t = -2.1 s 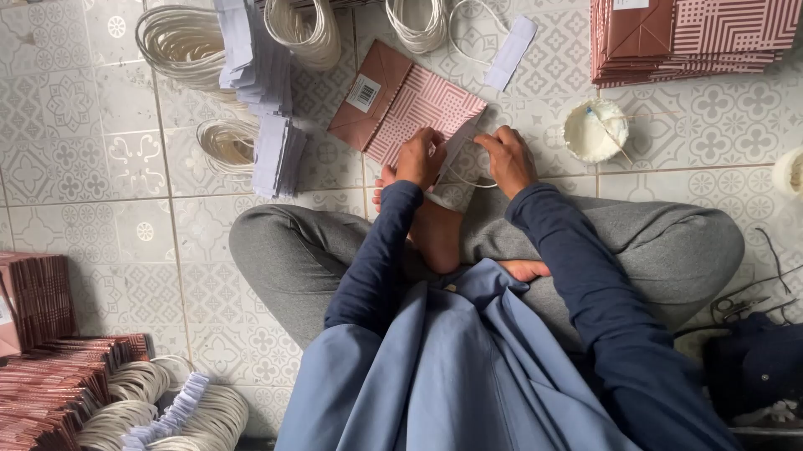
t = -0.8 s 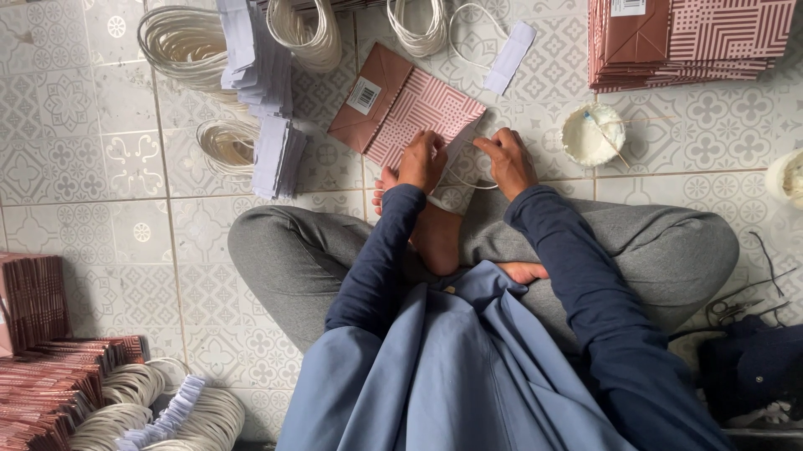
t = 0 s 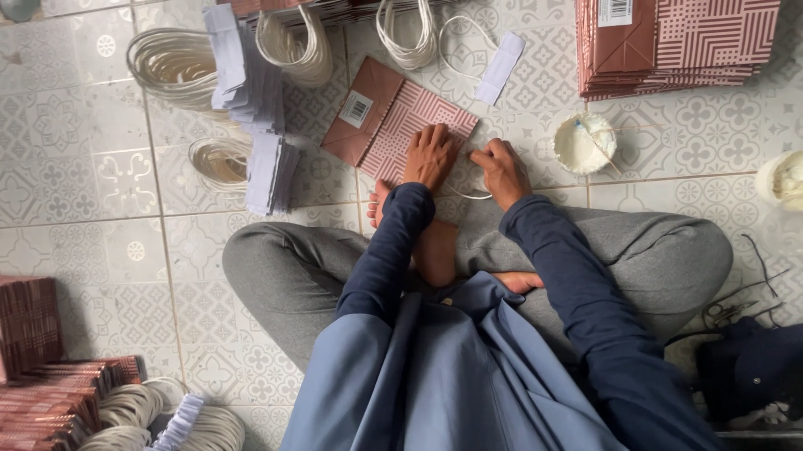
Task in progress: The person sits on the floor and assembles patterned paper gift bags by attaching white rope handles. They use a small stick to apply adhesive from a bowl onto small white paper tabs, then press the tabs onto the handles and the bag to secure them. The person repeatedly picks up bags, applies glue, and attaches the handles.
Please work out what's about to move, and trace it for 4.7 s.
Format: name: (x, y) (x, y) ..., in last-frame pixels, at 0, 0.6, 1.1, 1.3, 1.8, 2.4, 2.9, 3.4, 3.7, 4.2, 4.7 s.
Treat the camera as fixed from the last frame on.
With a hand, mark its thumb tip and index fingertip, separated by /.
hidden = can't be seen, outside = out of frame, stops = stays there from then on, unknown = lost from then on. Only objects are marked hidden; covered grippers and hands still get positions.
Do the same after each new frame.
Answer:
copper patterned paper gift bag: (400, 129) (394, 123) (395, 121) (393, 120) (393, 121) (392, 122) (386, 137) (400, 144) stops
white rope handle with paper tab: (467, 175) (465, 172) (466, 170) (466, 167) (467, 169) (467, 169) (472, 186) (466, 181) (451, 184) (462, 220) (462, 220)
white rope handle with paper tab: (486, 60) (486, 60) (486, 60) (486, 60) (486, 60) (486, 60) (486, 60) (477, 63) (474, 78) (578, 145) (455, 176)
left hand: (459, 148)/(447, 148) (460, 137)/(463, 111) (468, 141)/(470, 109) (467, 139)/(470, 107) (466, 142)/(467, 109) (465, 134)/(457, 98) (343, 160)/(360, 133) (390, 175)/(361, 180) (411, 164)/(389, 142) (497, 220)/(488, 174) (472, 188)/(474, 173)
right hand: (484, 161)/(474, 165) (478, 156)/(475, 146) (477, 153)/(472, 146) (476, 147)/(470, 143) (475, 120)/(469, 113) (472, 116)/(473, 110) (423, 194)/(417, 195) (481, 67)/(477, 47) (484, 62)/(483, 52) (562, 118)/(576, 107) (614, 165)/(636, 149)

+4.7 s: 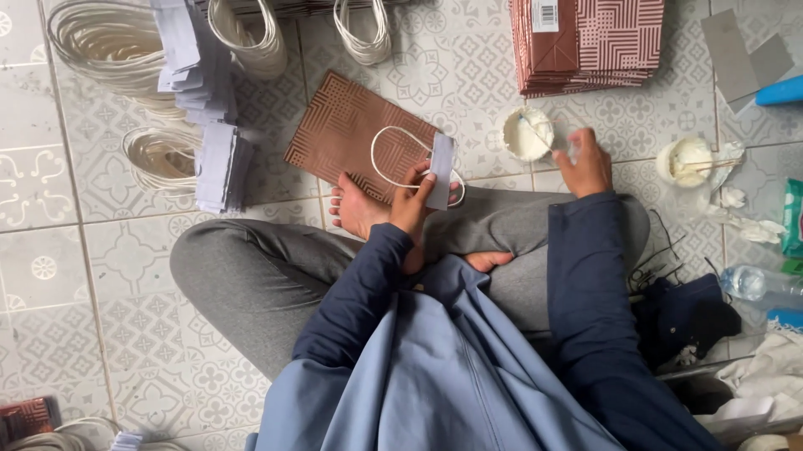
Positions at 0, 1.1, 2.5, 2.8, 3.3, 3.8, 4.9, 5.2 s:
white rope handle with paper tab: (419, 165) (429, 157) (435, 157) (435, 158) (432, 157) (429, 157) (431, 157) (438, 159)
thin wooden glue stick: (541, 137) (544, 128) (474, 159) (490, 133) (465, 187) (461, 175) (478, 176) (490, 159)
right hand: (555, 153)/(571, 138) (556, 129)/(554, 120) (494, 148)/(491, 148) (516, 130)/(509, 130) (479, 177)/(473, 180) (474, 178)/(466, 181) (497, 175)/(493, 170) (514, 146)/(514, 138)

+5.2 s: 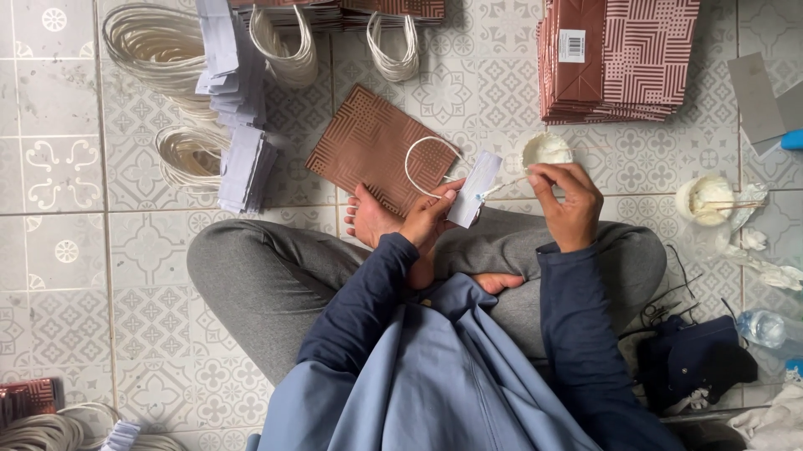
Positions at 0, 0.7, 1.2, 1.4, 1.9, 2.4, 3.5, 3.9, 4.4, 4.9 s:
white rope handle with paper tab: (455, 179) (446, 174) (448, 173) (469, 186) (536, 179) (609, 172) (429, 165) (442, 172) (447, 173) (449, 174)
thin wooden glue stick: (508, 184) (569, 147) (565, 174) stops
left hand: (455, 192)/(467, 179) (449, 186)/(459, 173) (449, 186)/(462, 175) (465, 199)/(482, 191) (459, 199)/(494, 231) (426, 196)/(425, 163) (412, 180)/(413, 162) (420, 185)/(415, 163) stops
right hand: (532, 173)/(533, 165) (584, 161)/(585, 145) (583, 170)/(586, 164) (562, 171)/(563, 152) (535, 167)/(534, 164) (599, 162)/(589, 154) (458, 157)/(455, 154) (454, 165)/(451, 165) stops

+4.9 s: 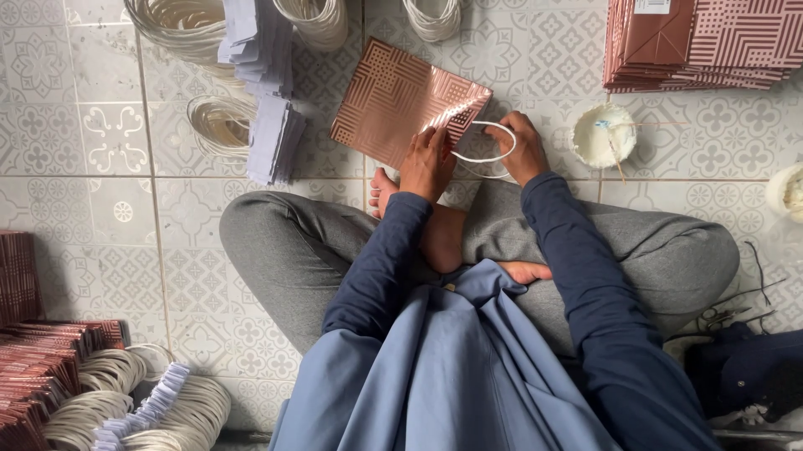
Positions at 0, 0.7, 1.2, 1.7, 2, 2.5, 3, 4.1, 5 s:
left hand: (453, 156)/(446, 127) (453, 154)/(445, 129) (454, 157)/(445, 145) (452, 158)/(444, 136) (450, 150)/(446, 130) (448, 151)/(447, 132) (452, 152)/(448, 131) (453, 167)/(452, 149) (455, 208)/(446, 189)
right hand: (494, 130)/(488, 133) (496, 130)/(489, 131) (496, 131)/(484, 129) (498, 132)/(485, 129) (498, 131)/(486, 128) (513, 131)/(498, 122) (474, 147)/(460, 145) (419, 127)/(406, 101) (402, 160)/(382, 137)

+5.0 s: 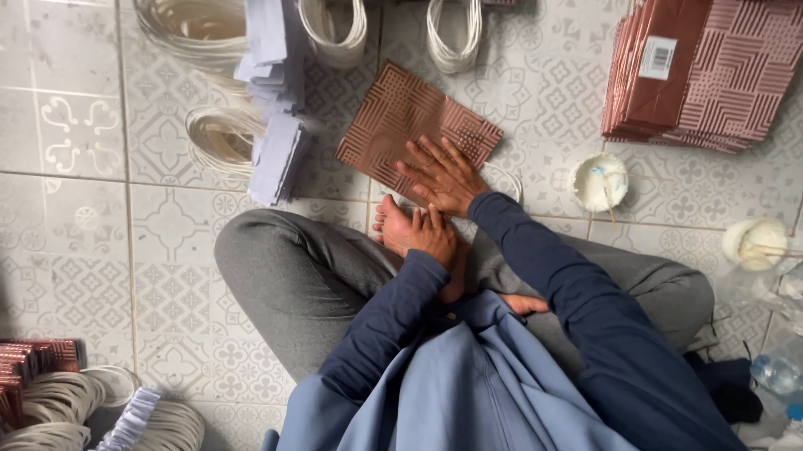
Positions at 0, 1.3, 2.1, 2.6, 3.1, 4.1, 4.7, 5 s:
copper patterned paper gift bag: (419, 137) (418, 133) (424, 135) (477, 64) outside outside stops
white rope handle with paper tab: (501, 183) (501, 183) (497, 196) (521, 202) (501, 28) (450, 16) stops
copper patterned paper gift bag: (711, 68) (711, 68) (711, 68) (711, 68) (711, 68) (711, 68) (720, 67) (732, 60)
left hand: (452, 233)/(443, 212) (456, 213)/(454, 188) (468, 217)/(463, 204) (456, 178)/(416, 149) outside (582, 67)/(595, 14) (622, 124)/(622, 92) (629, 117)/(618, 93)
right hand: (413, 188)/(396, 164) (435, 144)/(426, 114) (480, 125)/(488, 109) (564, 107)/(580, 92) outside (724, 82)/(757, 48) (748, 132)/(795, 120) (791, 131)/outside

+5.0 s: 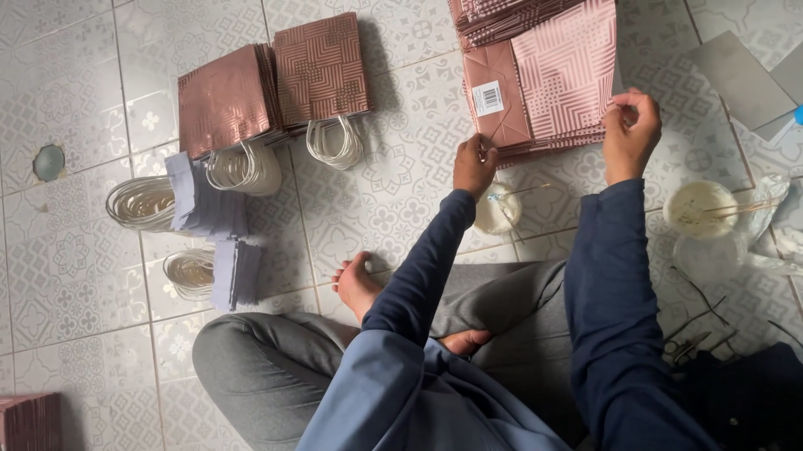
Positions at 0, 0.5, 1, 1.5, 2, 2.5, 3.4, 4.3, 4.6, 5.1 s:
copper patterned paper gift bag: (542, 81) (553, 80) (563, 72) (539, 104) (342, 229) (341, 227) (312, 242) stops
left hand: (495, 150)/(482, 136) (486, 134)/(481, 128) (508, 100)/(503, 100) (410, 144)/(444, 142) (312, 251)/(291, 236) (335, 255)/(316, 237) (230, 293)/(204, 295) (227, 300)/(203, 298) stops
right hand: (612, 111)/(617, 100) (612, 103)/(637, 92) (531, 123)/(547, 78) (508, 132)/(501, 131) (365, 288)/(345, 277) (371, 284)/(355, 274) (229, 265)/(214, 247) (227, 263)/(227, 247) (228, 262)/(226, 247) (225, 262)/(219, 245)

